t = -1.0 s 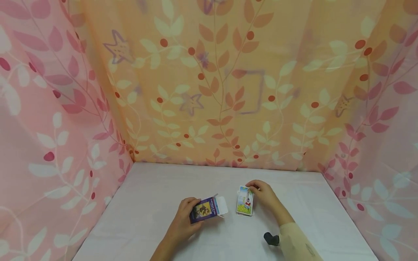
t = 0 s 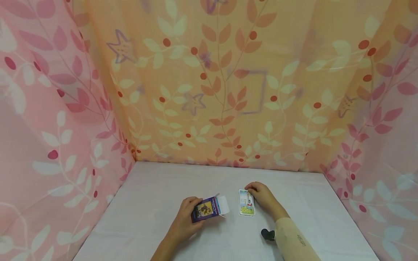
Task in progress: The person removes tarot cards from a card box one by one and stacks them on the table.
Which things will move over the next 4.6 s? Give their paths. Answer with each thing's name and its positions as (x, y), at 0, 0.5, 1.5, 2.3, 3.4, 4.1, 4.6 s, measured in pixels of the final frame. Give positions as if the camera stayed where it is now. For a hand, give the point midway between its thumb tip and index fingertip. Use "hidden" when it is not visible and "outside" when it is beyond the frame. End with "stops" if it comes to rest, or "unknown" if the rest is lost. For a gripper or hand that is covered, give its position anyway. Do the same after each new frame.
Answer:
right hand: (247, 190) (246, 191) (244, 192) (239, 198) (226, 207) (221, 211) (220, 212)

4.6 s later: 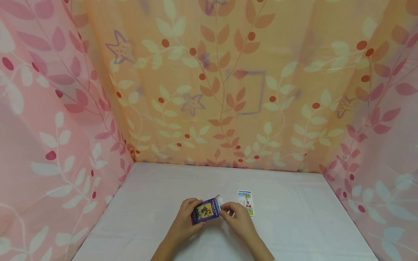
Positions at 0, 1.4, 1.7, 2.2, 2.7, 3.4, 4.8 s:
white card with printed text: hidden (223, 204) (224, 203) (227, 202) (231, 201) (238, 198) (245, 200)
right hand: (219, 212) (228, 205) (231, 204) (236, 201) (243, 197) (248, 191) (250, 189)

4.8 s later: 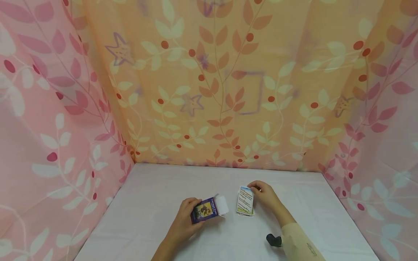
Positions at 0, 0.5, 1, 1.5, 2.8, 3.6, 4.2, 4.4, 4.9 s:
right hand: (250, 189) (248, 190) (248, 191) (248, 192) (248, 192) (244, 193) (238, 197) (236, 199) (232, 203)

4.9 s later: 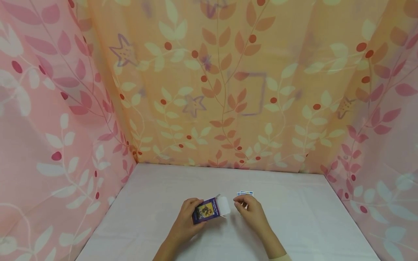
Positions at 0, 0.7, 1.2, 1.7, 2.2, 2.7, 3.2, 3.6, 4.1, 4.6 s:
tarot card with orange and yellow figure: hidden hidden hidden hidden hidden hidden (222, 208) (224, 207) (226, 205) (229, 202)
right hand: (234, 204) (228, 207) (224, 210) (222, 212) (220, 213) (221, 213) (225, 211) (228, 207) (233, 204) (241, 199)

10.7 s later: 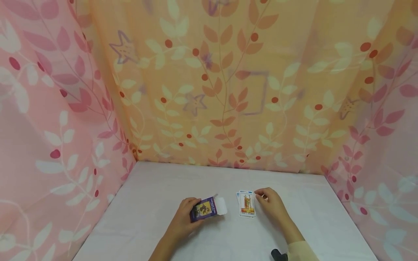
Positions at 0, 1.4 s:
right hand: (255, 196) (262, 212)

